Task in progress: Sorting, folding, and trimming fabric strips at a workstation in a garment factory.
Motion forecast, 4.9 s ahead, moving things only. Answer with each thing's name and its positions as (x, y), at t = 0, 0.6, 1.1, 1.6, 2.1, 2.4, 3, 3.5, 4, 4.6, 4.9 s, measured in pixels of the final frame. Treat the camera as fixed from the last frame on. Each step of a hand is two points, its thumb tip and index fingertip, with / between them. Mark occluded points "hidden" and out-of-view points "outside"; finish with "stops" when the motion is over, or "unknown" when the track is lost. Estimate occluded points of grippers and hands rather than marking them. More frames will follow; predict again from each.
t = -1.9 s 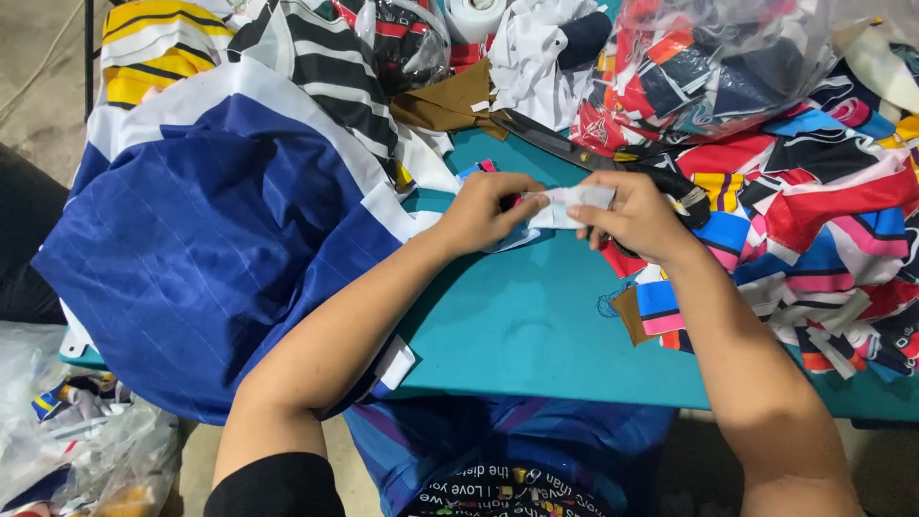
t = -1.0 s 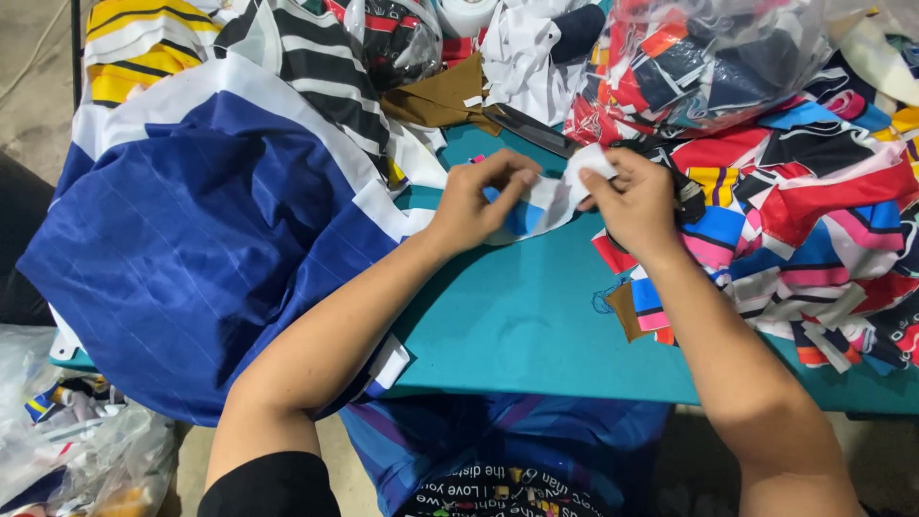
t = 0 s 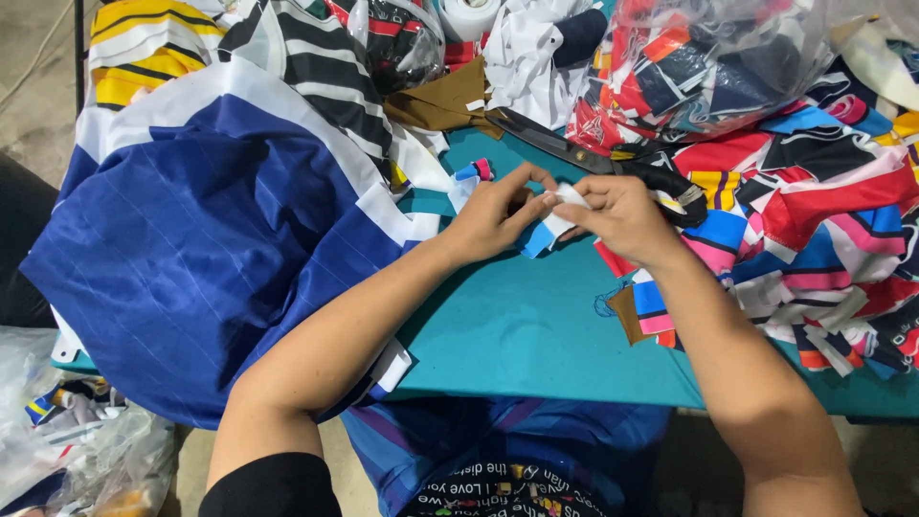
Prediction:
light blue and pink striped fabric strip with white end: (549, 223) (551, 201) (568, 196) (628, 205) (625, 218) (631, 222) (624, 239) (628, 227) (629, 242) (645, 239) (647, 241)
left hand: (552, 196)/(553, 188) (540, 209)/(549, 189) (517, 217)/(512, 223) (492, 217)/(448, 227) (443, 212)/(427, 226) (455, 209)/(418, 226) (469, 235)/(455, 242) (458, 214)/(418, 215) (468, 236)/(466, 233) (470, 270)/(483, 254) (458, 270)/(467, 266)
right hand: (553, 206)/(557, 211) (585, 168)/(580, 172) (636, 163)/(630, 167) (825, 171)/(813, 184) (824, 202)/(827, 199) (830, 208)/(832, 207) (812, 224)/(812, 213) (821, 218)/(822, 206) (820, 220)/(825, 207) (837, 215)/(841, 207) (832, 217)/(839, 209)

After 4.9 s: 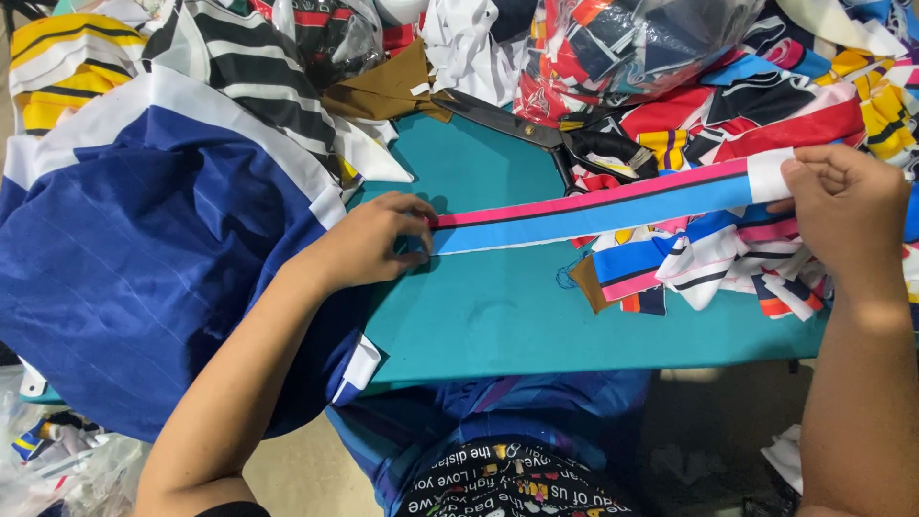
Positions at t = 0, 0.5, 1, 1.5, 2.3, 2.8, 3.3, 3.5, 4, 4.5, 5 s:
light blue and pink striped fabric strip with white end: (603, 211) (540, 222) (473, 236) (488, 224) (499, 219) (451, 233) (444, 233) (452, 231) (461, 233) (493, 194) (485, 186)
left hand: (420, 261)/(428, 256) (414, 204)/(412, 210) (412, 201)/(409, 203) (431, 230)/(435, 211) (421, 238)/(425, 232) (402, 215)/(417, 207) (420, 225)/(417, 215) (426, 234)/(422, 214) (464, 233)/(469, 208) (469, 198)/(483, 191) (467, 189)/(477, 166)
right hand: (782, 166)/(789, 158) (598, 164)/(598, 152) (437, 210)/(434, 208) (522, 194)/(504, 152) (573, 192)/(572, 196) (466, 205)/(464, 202) (461, 209)/(471, 198) (468, 205)/(488, 195) (471, 217)/(463, 196) (496, 194)/(488, 177) (503, 183)/(495, 180)

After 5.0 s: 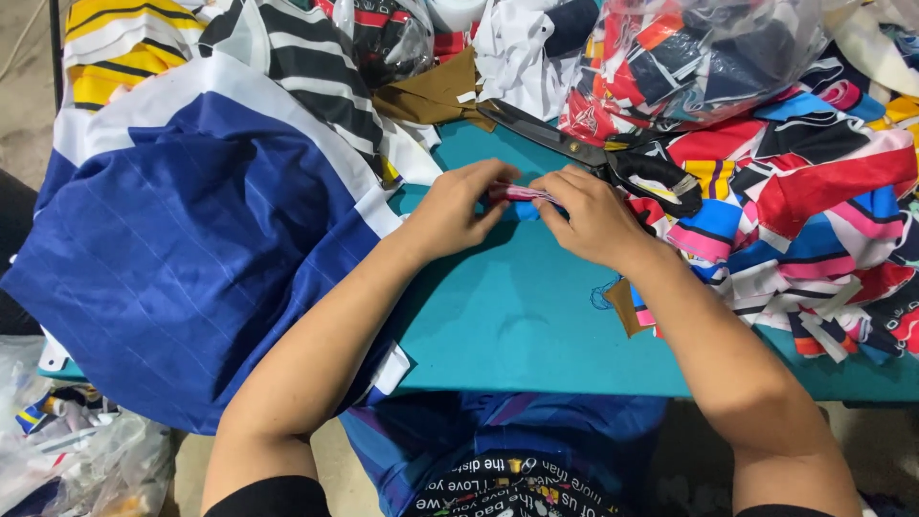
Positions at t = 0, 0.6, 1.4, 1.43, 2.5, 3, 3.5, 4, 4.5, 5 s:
light blue and pink striped fabric strip with white end: (523, 200) (524, 202) (523, 199) (523, 199) (521, 210) (534, 203) (532, 220) (526, 218) stops
left hand: (505, 201)/(518, 180) (508, 196)/(501, 181) (506, 194)/(503, 176) (505, 193)/(502, 176) (514, 212)/(522, 198) (503, 205)/(522, 205) (509, 230)/(540, 222) (506, 218)/(522, 213) (519, 195)/(518, 214) (507, 222)/(520, 222)
right hand: (540, 198)/(533, 194) (533, 200)/(528, 197) (534, 199)/(532, 193) (533, 200)/(532, 195) (524, 210)/(521, 204) (546, 202)/(542, 197) (542, 193)/(545, 182) (539, 193)/(542, 188) (513, 226)/(518, 219) (533, 219)/(515, 198)

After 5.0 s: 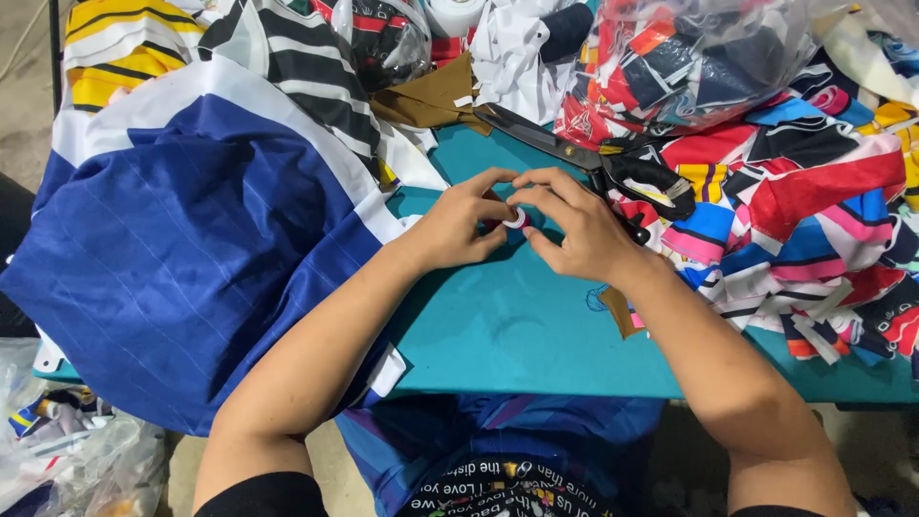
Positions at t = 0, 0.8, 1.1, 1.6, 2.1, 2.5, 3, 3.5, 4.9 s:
light blue and pink striped fabric strip with white end: (517, 220) (519, 213) (522, 210) (522, 207) (524, 201) (524, 203) (520, 205) (525, 217) (517, 201)
left hand: (502, 224)/(515, 225) (509, 217)/(516, 207) (510, 218)/(526, 196) (509, 210)/(523, 189) (516, 208)/(505, 180) (518, 206)/(511, 197) (517, 209)/(518, 191) (515, 223)/(517, 204) (514, 208)/(510, 195)
right hand: (527, 221)/(510, 201) (527, 215)/(523, 211) (527, 215)/(525, 207) (528, 215)/(525, 189) (526, 209)/(523, 194) (523, 210)/(521, 194) (524, 210)/(520, 197) (520, 218)/(516, 201) (530, 208)/(518, 191)

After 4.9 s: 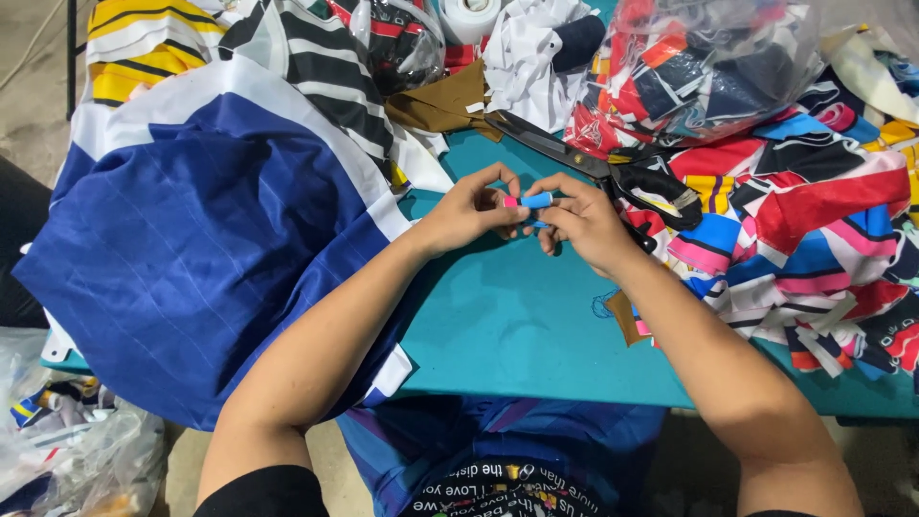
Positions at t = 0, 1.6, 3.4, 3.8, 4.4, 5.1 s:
light blue and pink striped fabric strip with white end: (528, 205) (575, 164) hidden hidden hidden hidden
bunch of red and blue-pink striped fabric strips: (793, 211) (793, 211) (793, 211) (793, 211) (793, 211) (819, 253)
clear plastic bag with folded strips: hidden (827, 31) (743, 46) (825, 72) stops
left hand: (525, 212)/(522, 199) (563, 165)/(564, 160) (555, 186)/(555, 188) (558, 186)/(559, 188) (779, 221)/(777, 206) (805, 190)/(842, 160)
right hand: (540, 212)/(529, 195) (579, 174)/(583, 157) (821, 158)/(826, 170) (797, 271)/(796, 243) (764, 267)/(792, 241) (800, 264)/(846, 249)

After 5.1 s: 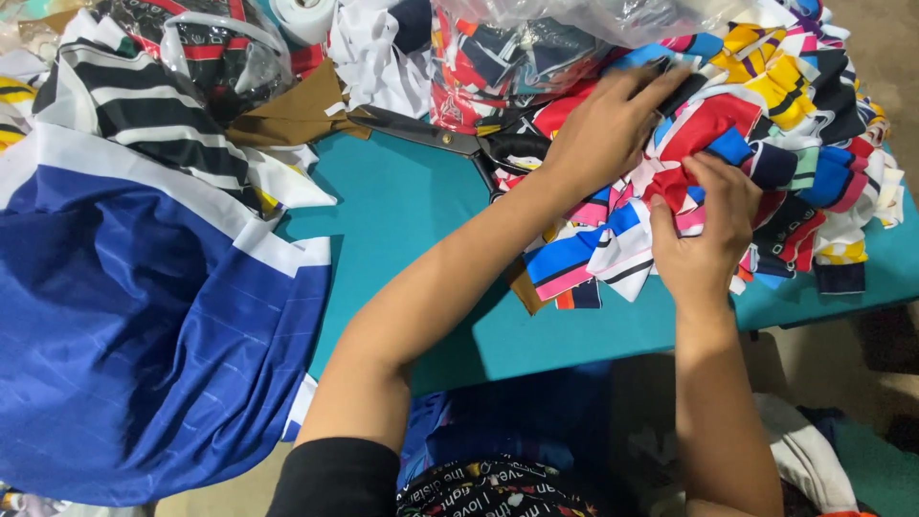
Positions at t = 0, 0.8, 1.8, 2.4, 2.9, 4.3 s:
black fabric strip with white end: (678, 95) (369, 187) (403, 190) (417, 213) (402, 189) (396, 200)
bunch of red and blue-pink striped fabric strips: (675, 175) (682, 138) (602, 147) stops
left hand: (654, 115)/(677, 78) (334, 121)/(335, 159) (406, 195)/(397, 176) (396, 197)/(414, 200) (383, 192)/(396, 200) (374, 177)/(371, 215)
right hand: (659, 191)/(687, 167) (725, 102)/(721, 96) (417, 192)/(412, 187) (465, 145)/(467, 131) (460, 152)/(449, 137) (410, 203)/(400, 192)

